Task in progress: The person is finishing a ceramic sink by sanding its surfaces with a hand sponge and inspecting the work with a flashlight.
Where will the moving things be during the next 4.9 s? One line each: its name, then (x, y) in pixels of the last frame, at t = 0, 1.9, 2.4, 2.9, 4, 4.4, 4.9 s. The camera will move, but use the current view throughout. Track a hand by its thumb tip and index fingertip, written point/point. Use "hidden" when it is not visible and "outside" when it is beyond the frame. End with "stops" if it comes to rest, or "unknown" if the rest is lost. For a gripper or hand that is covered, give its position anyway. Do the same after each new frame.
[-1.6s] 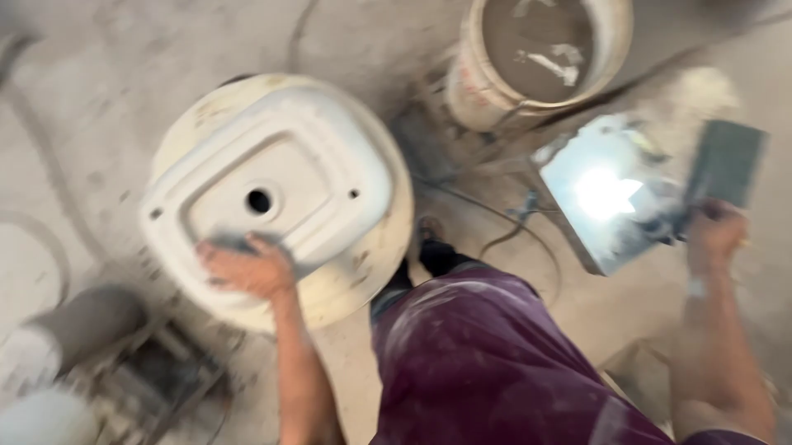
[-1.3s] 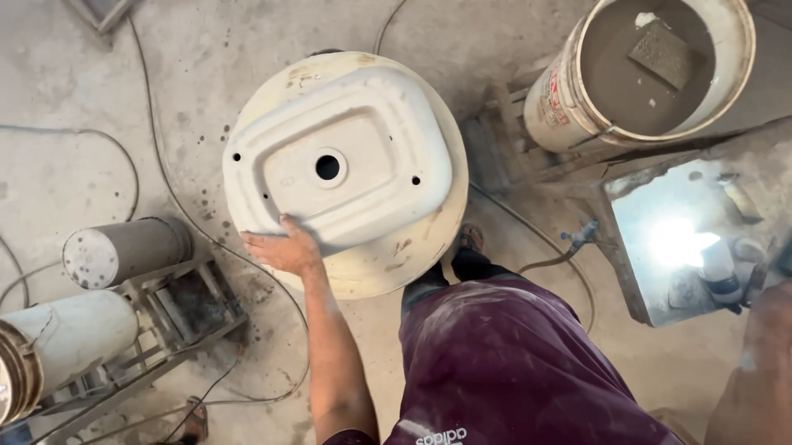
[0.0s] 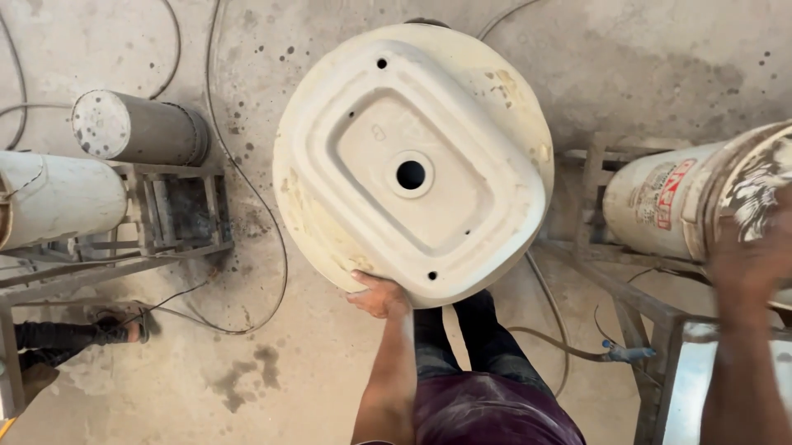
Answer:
white ceramic sink: (415, 173) (444, 189) (434, 176) (476, 123) (496, 186) (493, 255) (489, 296)
round cream turntable: (412, 163) (475, 206) stops
left hand: (354, 270)/(353, 292) (333, 275)/(356, 281) (323, 274)/(353, 272) (271, 210)/(302, 181) (324, 255)/(348, 232) (376, 315)/(398, 301) (386, 307)/(411, 298)

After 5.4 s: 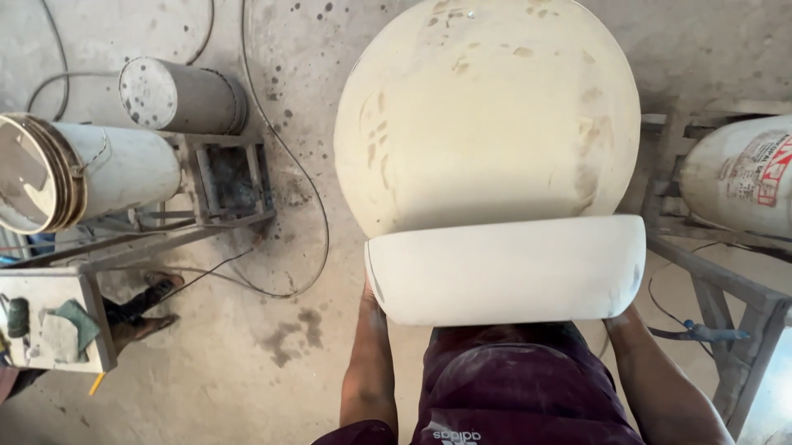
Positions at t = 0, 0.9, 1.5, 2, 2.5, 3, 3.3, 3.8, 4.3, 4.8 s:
white ceramic sink: (505, 269) (487, 244) (429, 243) (456, 214) (467, 228) (556, 260) (536, 233) (496, 192) (528, 90) (531, 13)
left hand: (379, 245)/(398, 237) (359, 251)/(380, 242) (331, 255)/(349, 240) (343, 248)/(367, 234) (328, 244)/(349, 242) (504, 360)/(492, 326) (455, 348)/(449, 299) (323, 211)/(348, 194) (337, 133)/(377, 117) (471, 127)/(458, 129)
right hand: (574, 238)/(551, 245) (625, 243)/(601, 239) (535, 344)/(537, 285) (604, 230)/(604, 203) (629, 226)/(589, 221) (658, 234)/(619, 218) (663, 241)/(620, 223) (601, 216)/(605, 176) (671, 50)/(633, 10) outside

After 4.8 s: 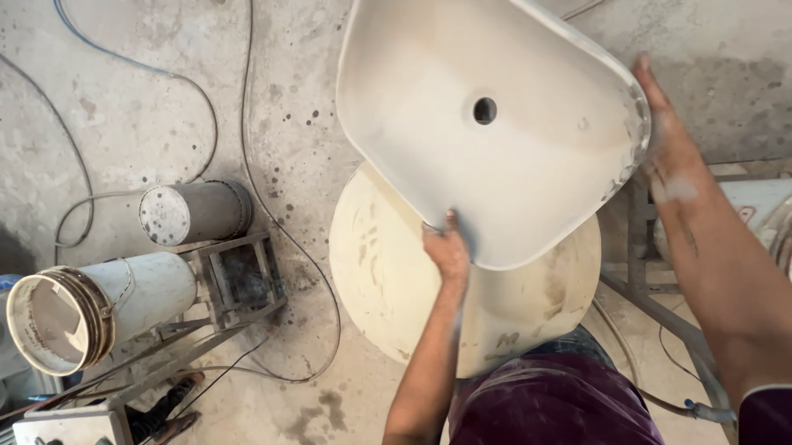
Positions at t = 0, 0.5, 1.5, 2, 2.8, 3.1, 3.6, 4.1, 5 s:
white ceramic sink: (489, 117) (492, 105) (499, 119) (498, 116) (515, 125) (442, 210) (419, 271) (456, 235) (456, 235)
round cream turntable: (464, 253) (464, 253) (464, 253) (464, 253) (464, 253) (464, 253) (464, 253) (464, 253) (449, 235)
left hand: (451, 210)/(440, 209) (405, 167)/(391, 170) (414, 180)/(401, 177) (409, 167)/(396, 164) (442, 198)/(426, 196) (417, 282)/(452, 272) (347, 314)/(381, 290) (414, 292)/(451, 292) (408, 353)/(443, 348)
right hand: (635, 69)/(590, 76) (620, 126)/(568, 119) (605, 164)/(566, 137) (595, 143)/(564, 132) (645, 120)/(603, 115) (529, 282)/(543, 178) (577, 311)/(588, 284) (664, 346)/(675, 336) unknown

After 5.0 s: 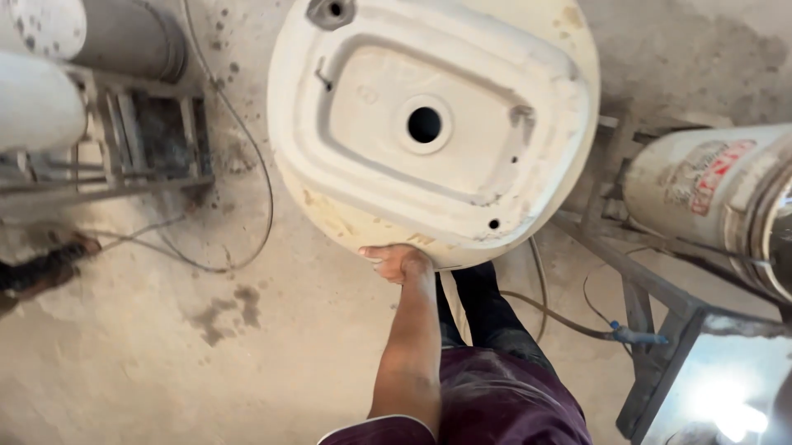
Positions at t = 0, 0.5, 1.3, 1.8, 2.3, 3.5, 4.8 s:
round cream turntable: (433, 109) (420, 107) (406, 110) (409, 114) (408, 129) (405, 110) (420, 122)
yellow-brown sponge: hidden hidden (319, 27) (277, 166) (457, 246) (478, 87) (476, 254)
left hand: (357, 250)/(393, 256) (360, 246)/(384, 254) (360, 245)/(381, 252) (362, 239)/(379, 249) (359, 242)/(379, 252) (348, 243)/(372, 249) (343, 238)/(370, 246)

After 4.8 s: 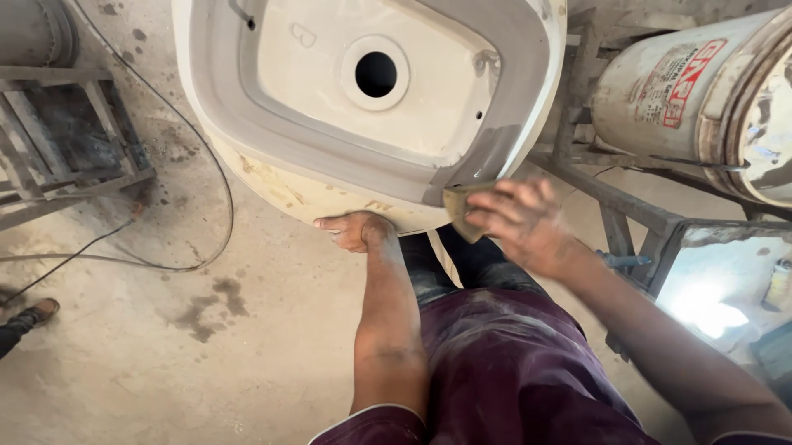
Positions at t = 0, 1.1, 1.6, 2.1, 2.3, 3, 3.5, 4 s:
round cream turntable: (371, 68) (361, 66) (367, 44) (385, 37) (391, 41) stops
yellow-brown sponge: (468, 210) hidden hidden (451, 24) (207, 26) (371, 95) (267, 12) (298, 25)
left hand: (312, 220)/(344, 222) (285, 207)/(328, 205) (299, 215)/(341, 210) (305, 220)/(343, 216) stops

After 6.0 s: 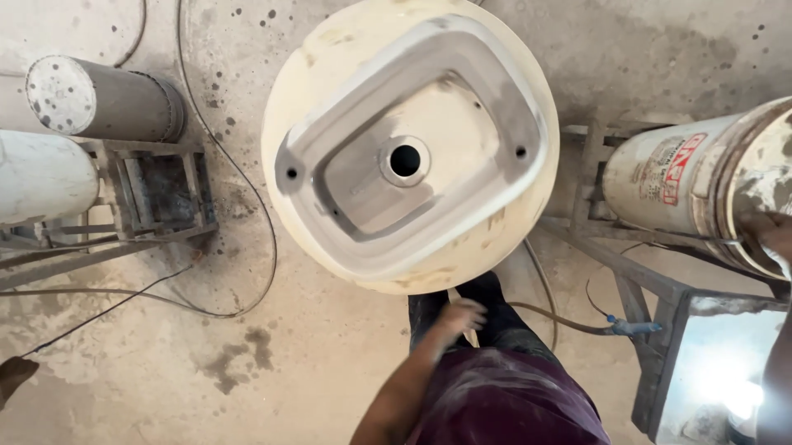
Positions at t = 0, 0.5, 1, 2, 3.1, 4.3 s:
round cream turntable: (411, 146) (402, 150) (404, 157) (397, 161) (396, 159) (396, 168)
yellow-brown sponge: hidden hidden hidden (422, 205) (315, 122) (751, 232)
left hand: (472, 304)/(479, 305) (290, 257)/(312, 247) (339, 305)/(379, 298) (334, 304)/(369, 294) (333, 302)/(366, 292) (303, 287)/(312, 292)

